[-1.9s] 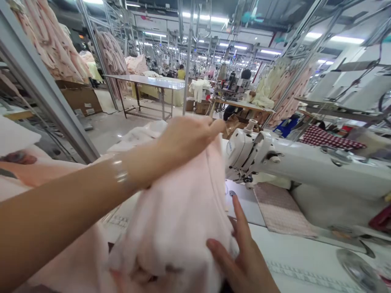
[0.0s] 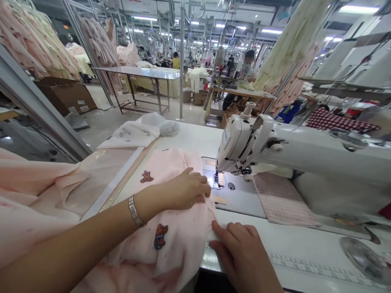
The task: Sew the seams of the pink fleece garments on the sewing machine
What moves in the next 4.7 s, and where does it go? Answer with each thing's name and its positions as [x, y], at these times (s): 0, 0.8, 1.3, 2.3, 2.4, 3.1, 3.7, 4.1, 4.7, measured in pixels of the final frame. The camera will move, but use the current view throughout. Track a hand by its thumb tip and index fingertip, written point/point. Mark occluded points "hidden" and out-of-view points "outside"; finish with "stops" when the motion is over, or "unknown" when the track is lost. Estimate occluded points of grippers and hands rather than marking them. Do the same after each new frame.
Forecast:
pink fleece garment with bear print: [168, 220] [168, 212] [172, 216] [172, 200] [175, 195] [177, 183] [181, 181] [179, 190] [160, 183]
left hand: [202, 196]/[204, 199] [207, 200]/[210, 204] [212, 203]/[211, 202] [213, 203]/[217, 189] [215, 195]/[218, 182] [215, 197]/[219, 191] [214, 171]/[210, 169] [209, 205]/[218, 196] unknown
right hand: [216, 238]/[211, 224] [220, 248]/[213, 248] unknown

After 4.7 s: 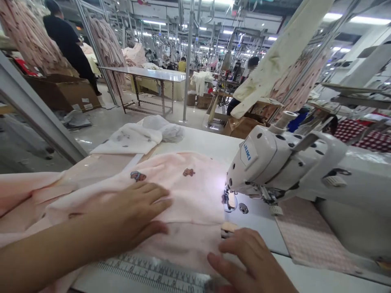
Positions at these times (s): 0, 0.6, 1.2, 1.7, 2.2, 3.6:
pink fleece garment with bear print: [159, 208] [149, 204] [157, 201] [162, 195] [164, 193] [183, 220]
right hand: [215, 287]/[213, 265] [232, 213]/[230, 216] unknown

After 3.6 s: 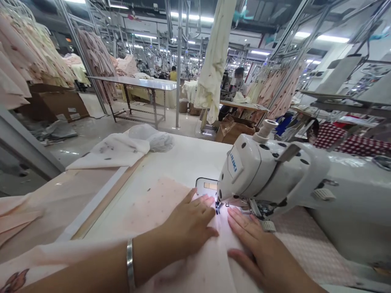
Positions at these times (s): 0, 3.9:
pink fleece garment with bear print: [171, 240] outside
left hand: [218, 233]/[215, 215] [159, 224]/[166, 199]
right hand: [232, 253]/[227, 219] outside

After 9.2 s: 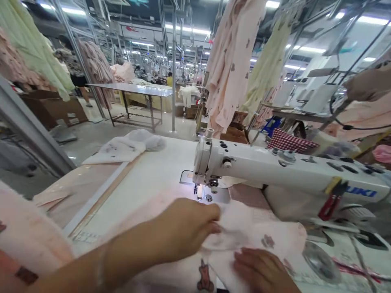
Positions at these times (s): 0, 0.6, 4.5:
pink fleece garment with bear print: [159, 256] [135, 248] [161, 225]
small pink fleece piece: [260, 236] [268, 232] [268, 232]
left hand: [214, 225]/[206, 227] [134, 226]/[129, 227] [184, 226]/[193, 208]
right hand: [246, 286]/[239, 258] [180, 209]/[171, 207] [209, 253]/[200, 252]

